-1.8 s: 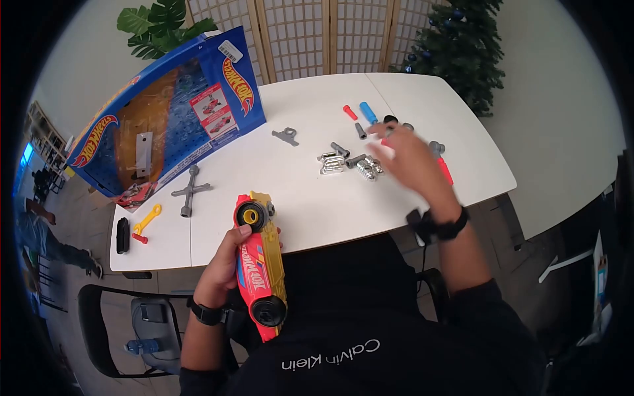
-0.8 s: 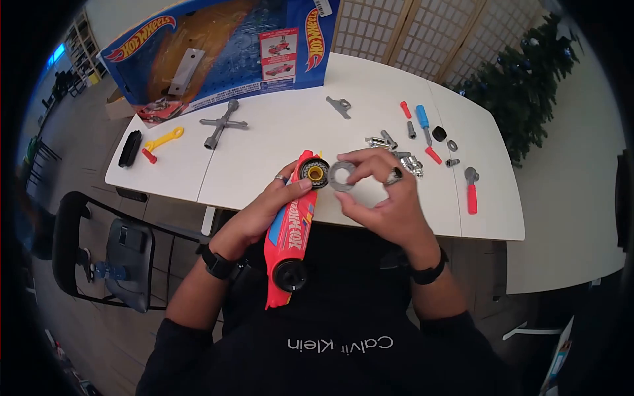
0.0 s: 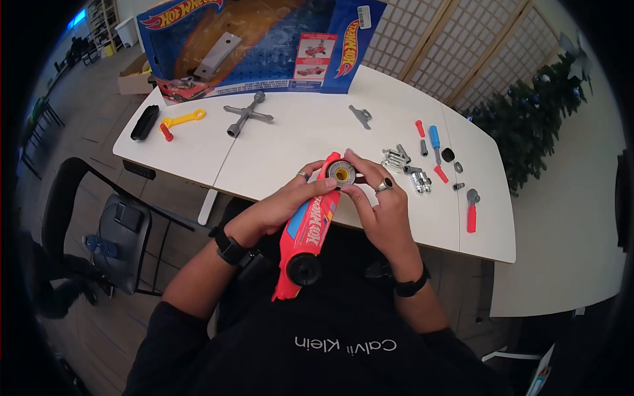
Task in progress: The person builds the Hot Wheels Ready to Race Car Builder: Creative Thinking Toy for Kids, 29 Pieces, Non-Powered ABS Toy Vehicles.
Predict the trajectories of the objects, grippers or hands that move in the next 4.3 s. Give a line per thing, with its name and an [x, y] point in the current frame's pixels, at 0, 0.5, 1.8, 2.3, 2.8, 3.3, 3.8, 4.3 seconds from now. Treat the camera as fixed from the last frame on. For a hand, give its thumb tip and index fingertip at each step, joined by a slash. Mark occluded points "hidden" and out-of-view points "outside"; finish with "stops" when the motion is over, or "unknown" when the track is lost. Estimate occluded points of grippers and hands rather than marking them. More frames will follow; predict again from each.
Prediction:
gray wheel rim ring: [342, 174] [339, 173] [337, 172] [336, 172] [331, 173] [335, 175] [345, 178] [350, 184]
gray plastic bolt: [459, 186] [459, 186] [459, 186] [459, 186] [459, 186] [459, 184] [390, 181] [352, 188]
left hand: [333, 175]/[326, 164] [323, 160]/[332, 167] [318, 159]/[334, 181] [329, 168]/[335, 172] [322, 170]/[332, 183] [321, 170]/[330, 187] [331, 170]/[331, 175] [341, 180]/[330, 174]
right hand: [341, 187]/[343, 158] [338, 187]/[349, 166] [344, 184]/[340, 169] [346, 188]/[334, 178] [382, 175]/[389, 156] [455, 190]/[455, 180] [409, 190]/[403, 175] [363, 191]/[354, 183]

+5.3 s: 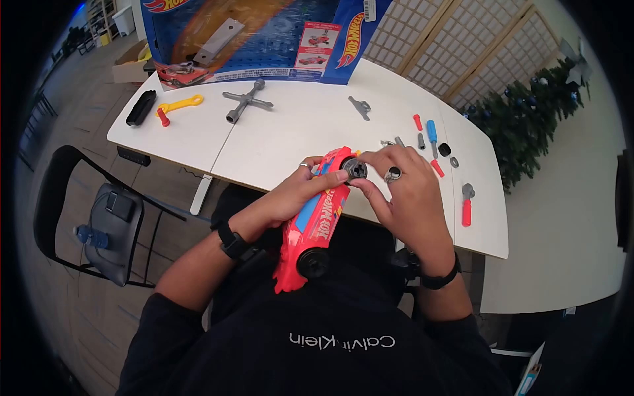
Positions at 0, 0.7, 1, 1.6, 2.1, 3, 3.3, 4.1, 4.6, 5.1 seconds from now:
red and yellow toy car: [317, 217] [317, 217] [317, 217] [317, 218] [317, 218] [317, 219] [303, 179] [311, 179] [319, 216] [326, 214]
gray wheel rim ring: [354, 170] [353, 170] [355, 171] [353, 172] [353, 171] [347, 171] [270, 142] hidden hidden hidden
gray plastic bolt: [358, 170] [356, 171] [358, 173] [356, 175] [358, 172] [360, 174] [276, 141] hidden hidden hidden
left hand: [345, 168]/[330, 163] [343, 168]/[330, 161] [346, 171]/[330, 165] [345, 171]/[328, 164] [346, 170]/[332, 164] [343, 171]/[337, 162] [266, 152]/[300, 113] [271, 112]/[296, 97] [279, 175]/[297, 113] [308, 163]/[314, 126]
right hand: [358, 179]/[367, 160] [364, 178]/[363, 167] [371, 180]/[366, 171] [376, 179]/[359, 169] [370, 182]/[364, 170] [359, 179]/[358, 155] [365, 186]/[374, 157] [385, 262]/[371, 218] [447, 155]/[446, 136] [426, 159]/[443, 123]

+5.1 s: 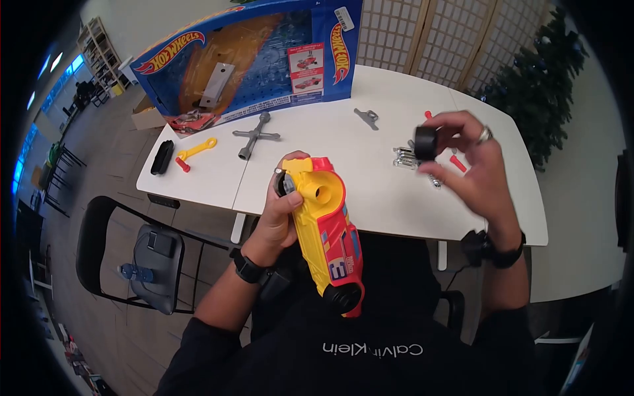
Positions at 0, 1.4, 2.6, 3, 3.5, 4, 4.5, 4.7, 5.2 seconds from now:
red and yellow toy car: [329, 238] [319, 230] [325, 232] [325, 234] [326, 234] [322, 242] [316, 237] [317, 244] [323, 237]
black toy wheel: [426, 144] [300, 169] [311, 169] [309, 171] [309, 172] [303, 177] [296, 175] [299, 183] [318, 176]
gray wheel rim ring: hidden [468, 130] [309, 168] [310, 170] [311, 172] [316, 175] [294, 174] [296, 182] [320, 175]
gray plastic bolt: [436, 139] [436, 139] [436, 139] [436, 139] [436, 139] [436, 139] [436, 139] [437, 140] [437, 109]
left hand: [299, 194]/[307, 154] [285, 177]/[312, 179] [289, 175]/[318, 162] [290, 179]/[312, 160] [289, 180]/[312, 163] [289, 184]/[312, 173] [277, 184]/[311, 172] [283, 196]/[318, 173] [292, 183]/[323, 171]
right hand: [418, 166]/[428, 123] [458, 133]/[468, 128] [314, 180]/[312, 153] [301, 184]/[322, 161] [306, 179]/[318, 167] [314, 177]/[341, 143] [453, 152]/[456, 132] [438, 150]/[438, 133] [440, 113]/[441, 101]

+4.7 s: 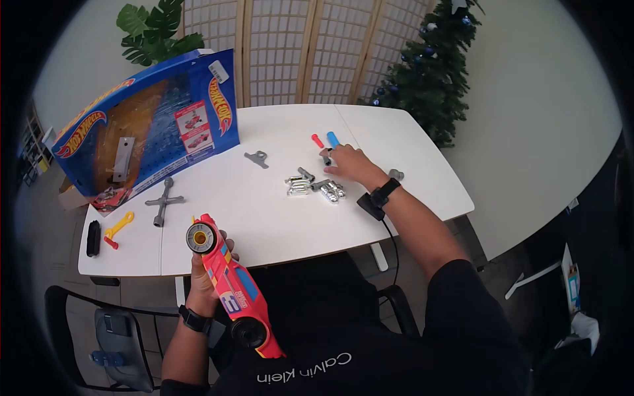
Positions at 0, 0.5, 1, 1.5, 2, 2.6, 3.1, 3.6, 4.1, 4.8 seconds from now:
red and yellow toy car: [233, 286] [241, 279] [242, 282] [244, 283] [248, 282] [246, 283] [246, 283] [248, 281] [249, 285] [245, 286]
black toy wheel: [202, 238] [215, 228] [219, 229] [223, 229] [228, 227] [226, 229] [226, 230] [226, 231] [223, 233] [219, 234]
gray wheel rim ring: [200, 238] [216, 226] [221, 227] [227, 227] [232, 224] [231, 226] [231, 228] [230, 230] hidden hidden
gray plastic bolt: [327, 158] [308, 134] [212, 227] [221, 228] [226, 225] [222, 228] [222, 229] [227, 231] hidden hidden
left hand: [191, 252]/[217, 225] [194, 240]/[221, 222] [200, 239]/[222, 217] [203, 237]/[223, 217] [210, 236]/[225, 218] stops
right hand: [328, 168]/[325, 152] [313, 136]/[312, 125] [234, 221]/[210, 213] [232, 221]/[237, 203] [231, 214]/[257, 206] [230, 232]/[232, 213] [234, 234]/[225, 221] [245, 222]/[229, 220] [247, 226]/[233, 220] [237, 242]/[223, 220]

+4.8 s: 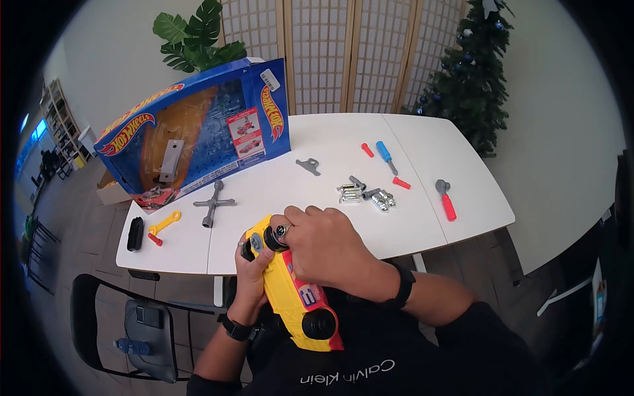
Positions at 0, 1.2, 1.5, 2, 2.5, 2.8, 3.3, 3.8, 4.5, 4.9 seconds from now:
red and yellow toy car: [295, 289] [299, 239] [310, 242] [314, 238] [322, 231] stops
chrome toy engine block: [382, 200] [382, 200] [382, 200] [382, 200] [382, 200] [384, 199] [361, 219] [344, 224] stops
gray plastic bolt: [371, 193] [371, 193] [371, 193] [371, 193] [371, 193] [371, 193] [371, 193] [371, 193] [380, 200] [380, 183]
left hand: [267, 244]/[264, 225] [256, 284]/[243, 227] [264, 278]/[246, 200] [275, 270]/[271, 213] [282, 263]/[278, 211] [281, 264]/[271, 192] [314, 258]/[312, 207] stops
right hand: [295, 246]/[282, 224] [359, 248]/[357, 231] [364, 248]/[357, 241] [363, 238]/[358, 234] [375, 231]/[368, 224] [386, 205]/[399, 200] [372, 232]/[368, 204] [355, 236]/[347, 209] [387, 203]/[378, 189] [385, 188]/[379, 179]

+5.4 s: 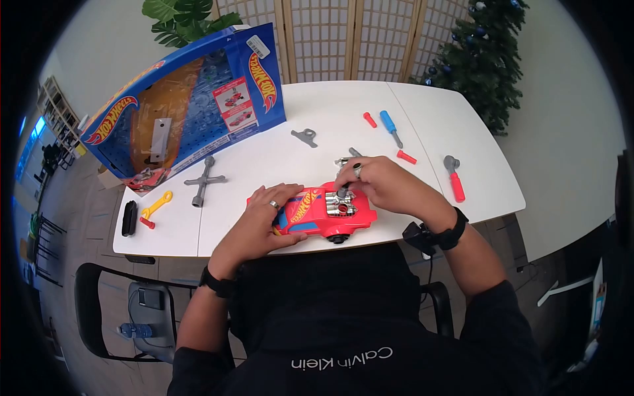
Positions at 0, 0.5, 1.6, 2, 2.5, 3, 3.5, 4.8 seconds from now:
right hand: [350, 184]/[338, 183] [335, 194]/[342, 185] [349, 190]/[340, 186] [346, 191]/[337, 187] [334, 196]/[341, 186] [340, 192]/[340, 187] [348, 188]/[338, 185] [350, 186]/[336, 183]

